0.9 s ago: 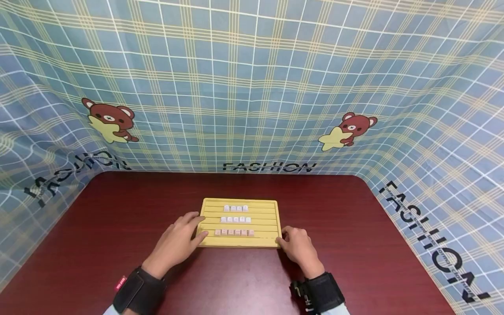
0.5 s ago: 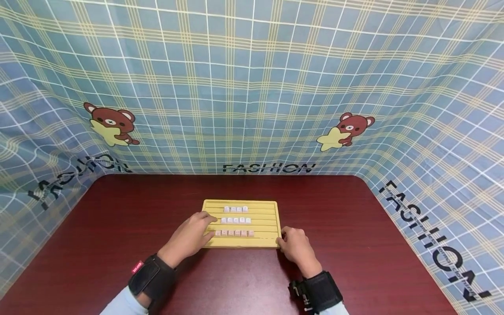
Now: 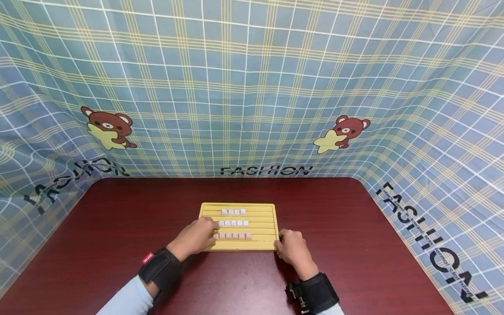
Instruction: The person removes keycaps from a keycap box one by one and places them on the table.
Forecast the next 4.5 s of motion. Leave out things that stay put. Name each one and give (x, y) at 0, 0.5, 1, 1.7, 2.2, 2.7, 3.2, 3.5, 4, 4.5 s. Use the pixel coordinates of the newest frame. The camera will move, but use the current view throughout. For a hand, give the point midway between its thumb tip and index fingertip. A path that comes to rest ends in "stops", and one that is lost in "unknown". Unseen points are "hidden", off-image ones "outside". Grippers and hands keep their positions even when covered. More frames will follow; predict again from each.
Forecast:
pink keycap: (216, 236) (216, 236) (215, 237) (216, 237) (216, 237) (213, 235) (201, 234) (194, 234) (182, 234) (175, 239)
left hand: (216, 238) (216, 240) (215, 239) (217, 239) (216, 240) (211, 238) (201, 236) (194, 236) (182, 236) (175, 243)

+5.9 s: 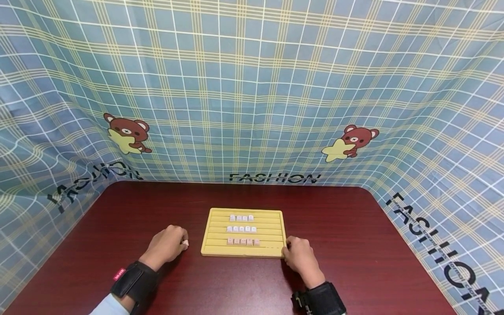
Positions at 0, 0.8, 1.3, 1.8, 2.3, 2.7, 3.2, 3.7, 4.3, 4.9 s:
left hand: (185, 246) (185, 245) (197, 239) (217, 236) (231, 239) (233, 242) stops

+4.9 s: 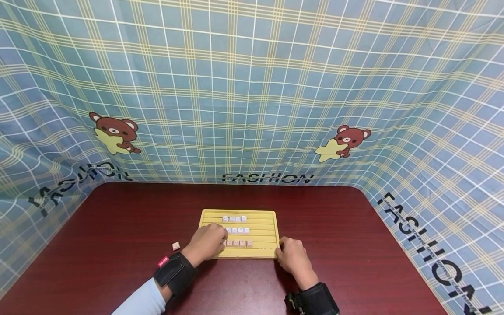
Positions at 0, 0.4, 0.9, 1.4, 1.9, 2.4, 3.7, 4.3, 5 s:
pink keycap: (224, 242) (223, 243) (213, 241) (203, 239) (194, 238) (190, 240) stops
left hand: (222, 245) (220, 243) (213, 242) (202, 243) (194, 242) (190, 244) stops

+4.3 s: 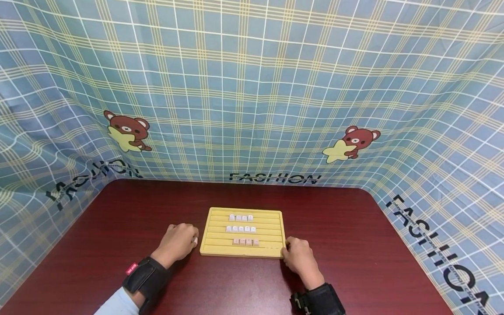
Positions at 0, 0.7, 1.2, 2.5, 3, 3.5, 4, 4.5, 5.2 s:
pink keycap: (235, 242) (235, 242) (235, 242) (235, 242) (236, 241) (236, 241) (236, 241) (235, 241) (219, 236)
left hand: (194, 243) (196, 242) (206, 239) (233, 240) (234, 243) (235, 244) (235, 244) (234, 242) (219, 239)

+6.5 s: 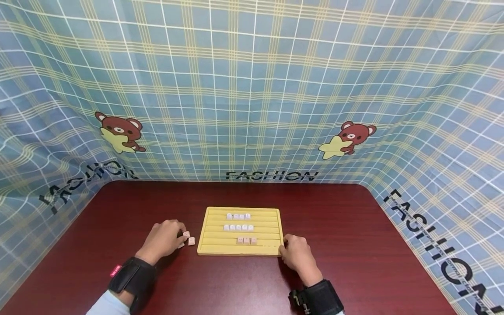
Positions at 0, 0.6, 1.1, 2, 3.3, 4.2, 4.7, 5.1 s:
left hand: (185, 236) (185, 239) (185, 239) (200, 233) (243, 238) (241, 243) stops

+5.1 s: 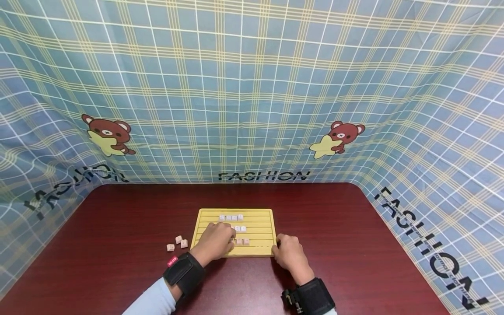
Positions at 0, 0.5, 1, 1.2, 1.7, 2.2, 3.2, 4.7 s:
pink keycap: (233, 241) (219, 239) (196, 237) (189, 238) (178, 244) (176, 247) (177, 246) hidden
left hand: (232, 243) (220, 240) (197, 240) (189, 241) (180, 248) (178, 249) (178, 248) (218, 239)

